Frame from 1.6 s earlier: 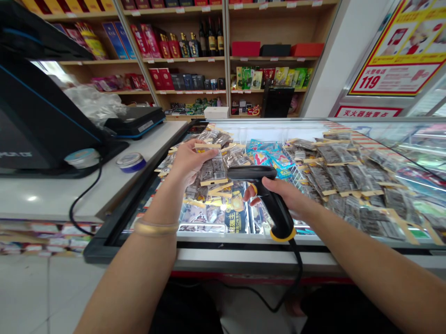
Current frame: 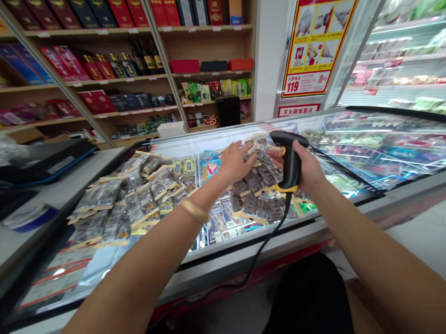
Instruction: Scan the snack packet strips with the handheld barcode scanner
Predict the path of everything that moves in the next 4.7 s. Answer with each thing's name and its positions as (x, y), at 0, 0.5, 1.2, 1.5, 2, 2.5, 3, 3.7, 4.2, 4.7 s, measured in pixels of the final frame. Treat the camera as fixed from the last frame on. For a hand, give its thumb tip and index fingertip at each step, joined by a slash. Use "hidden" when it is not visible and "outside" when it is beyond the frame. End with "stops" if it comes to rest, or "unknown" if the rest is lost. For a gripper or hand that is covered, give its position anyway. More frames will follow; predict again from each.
black and yellow barcode scanner: (290, 160) (208, 175) (178, 206) (173, 215) (173, 217) (201, 186) (285, 157) (233, 158) (191, 190) (190, 196)
clear snack packet with tan edges: hidden hidden hidden (132, 184) (137, 185) (164, 173) (241, 156) hidden hidden hidden
clear snack packet with tan edges: hidden hidden hidden hidden hidden hidden hidden hidden (145, 202) (134, 200)
left hand: (254, 157)/(252, 146) (142, 163)/(142, 156) unknown
right hand: (293, 138)/(282, 150) (203, 151)/(201, 171) (171, 186)/(169, 206) (161, 197)/(166, 217) (159, 201)/(166, 219) (196, 164)/(193, 185) (290, 134)/(279, 150) (234, 128)/(224, 152) (186, 170)/(181, 188) (184, 176)/(177, 193)

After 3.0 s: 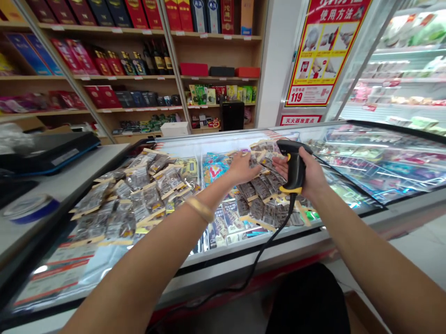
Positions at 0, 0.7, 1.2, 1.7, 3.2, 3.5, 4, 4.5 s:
black and yellow barcode scanner: (294, 164) (248, 162) (202, 191) (201, 197) (269, 161) (294, 159) (291, 162) (223, 171)
clear snack packet with tan edges: hidden hidden (150, 201) (142, 197) (211, 161) (253, 155) (251, 157) hidden
left hand: (262, 165)/(252, 152) (185, 161)/(184, 151) (156, 203)/(143, 194) (151, 191)/(145, 181) (214, 150)/(205, 150) (261, 159)/(237, 145) (259, 164)/(240, 153) (166, 167)/(159, 159)
right hand: (301, 143)/(288, 158) (252, 133)/(239, 156) (199, 171)/(192, 188) (197, 176)/(188, 193) (278, 136)/(258, 157) (302, 138)/(286, 152) (296, 142)/(284, 153) (223, 145)/(214, 164)

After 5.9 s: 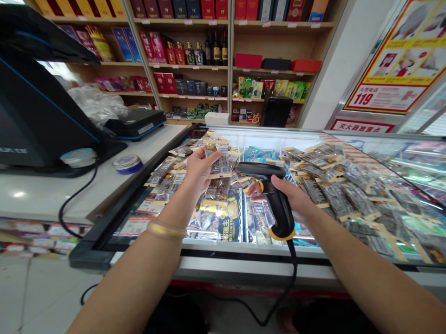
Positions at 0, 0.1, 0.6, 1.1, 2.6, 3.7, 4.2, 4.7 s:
black and yellow barcode scanner: (275, 196) (274, 196) (276, 196) (394, 173) (245, 195) (240, 210) (235, 213) (328, 186)
clear snack packet with tan edges: (218, 160) (218, 160) (221, 158) (300, 152) hidden hidden hidden hidden
clear snack packet with tan edges: hidden hidden hidden hidden (171, 181) (192, 171) (192, 172) (239, 162)
left hand: (227, 151)/(218, 149) (227, 152)/(218, 149) (229, 152)/(220, 151) (308, 142)/(301, 142) (171, 164)/(163, 161) (186, 164)/(186, 160) (190, 166)/(191, 160) (242, 154)/(237, 139)
right hand: (273, 175)/(261, 196) (271, 176)/(260, 197) (272, 174)/(261, 196) (415, 145)/(372, 165) (241, 170)/(231, 190) (232, 193)/(226, 211) (227, 195)/(226, 213) (339, 158)/(306, 180)

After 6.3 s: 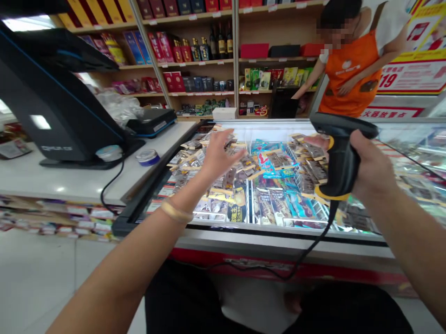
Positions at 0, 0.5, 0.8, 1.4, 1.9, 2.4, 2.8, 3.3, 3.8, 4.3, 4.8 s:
black and yellow barcode scanner: (315, 177) (240, 196) (243, 201) (240, 205) (240, 204) (334, 174) (339, 185) (295, 172) (257, 187) (264, 179) (263, 180)
clear snack packet with tan edges: hidden (195, 184) (193, 187) (186, 183) (187, 183) (264, 169) (287, 167) hidden hidden hidden hidden
clear snack packet with tan edges: hidden hidden hidden hidden hidden hidden hidden hidden (200, 179) (214, 157) (224, 162)
left hand: (244, 152)/(235, 133) (192, 179)/(181, 168) (194, 183)/(184, 178) (183, 175)/(184, 170) (186, 175)/(185, 172) (270, 161)/(258, 156) (292, 181)/(291, 167) (220, 167)/(208, 163) (212, 176)/(201, 172) (215, 146)/(218, 148) (229, 169)/(225, 169)

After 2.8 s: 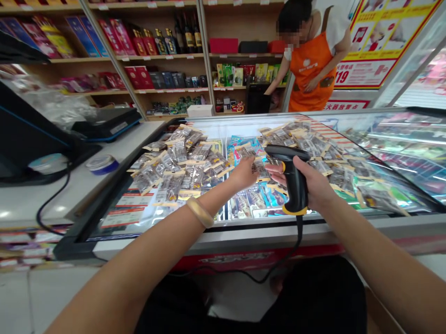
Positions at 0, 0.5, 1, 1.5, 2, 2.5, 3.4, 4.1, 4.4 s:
black and yellow barcode scanner: (293, 176) (251, 168) (218, 186) (223, 178) (222, 179) (224, 174) (297, 164) (226, 179) (225, 183)
clear snack packet with tan edges: hidden hidden (164, 184) (178, 159) (190, 164) (188, 157) (262, 164) hidden hidden
left hand: (259, 176)/(259, 162) (186, 169)/(172, 167) (178, 179)/(166, 177) (178, 148)/(183, 150) (196, 170)/(191, 171) (195, 164)/(191, 157) (261, 165)/(257, 155) (196, 178)/(186, 167) (201, 183)/(191, 168)
right hand: (290, 155)/(280, 168) (246, 145)/(239, 165) (209, 167)/(210, 186) (219, 160)/(215, 178) (218, 162)/(213, 179) (224, 154)/(217, 173) (299, 143)/(283, 156) (217, 157)/(216, 177) (218, 163)/(217, 182)

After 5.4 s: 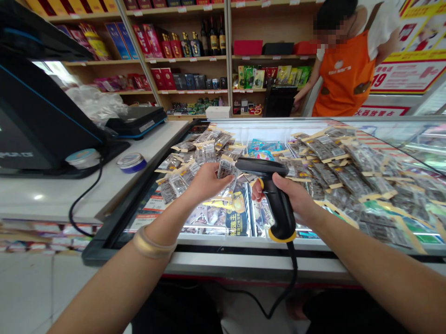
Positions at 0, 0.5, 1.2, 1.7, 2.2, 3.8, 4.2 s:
black and yellow barcode scanner: (275, 196) (332, 168) (401, 171) (413, 162) (295, 165) (296, 178) (311, 170)
clear snack packet with tan edges: (226, 173) (259, 159) (303, 165) (302, 165) hidden hidden hidden
clear snack packet with tan edges: hidden hidden hidden hidden (204, 151) (239, 158) (241, 153)
left hand: (234, 178)/(227, 183) (271, 149)/(263, 148) (318, 178)/(291, 151) (312, 173)/(292, 145) (211, 155)/(197, 148) (241, 163)/(238, 153) (244, 157)/(237, 147)
right hand: (273, 173)/(262, 195) (350, 144)/(313, 164) (426, 147)/(384, 165) (442, 138)/(389, 145) (301, 140)/(282, 162) (303, 151)/(283, 174) (327, 143)/(297, 166)

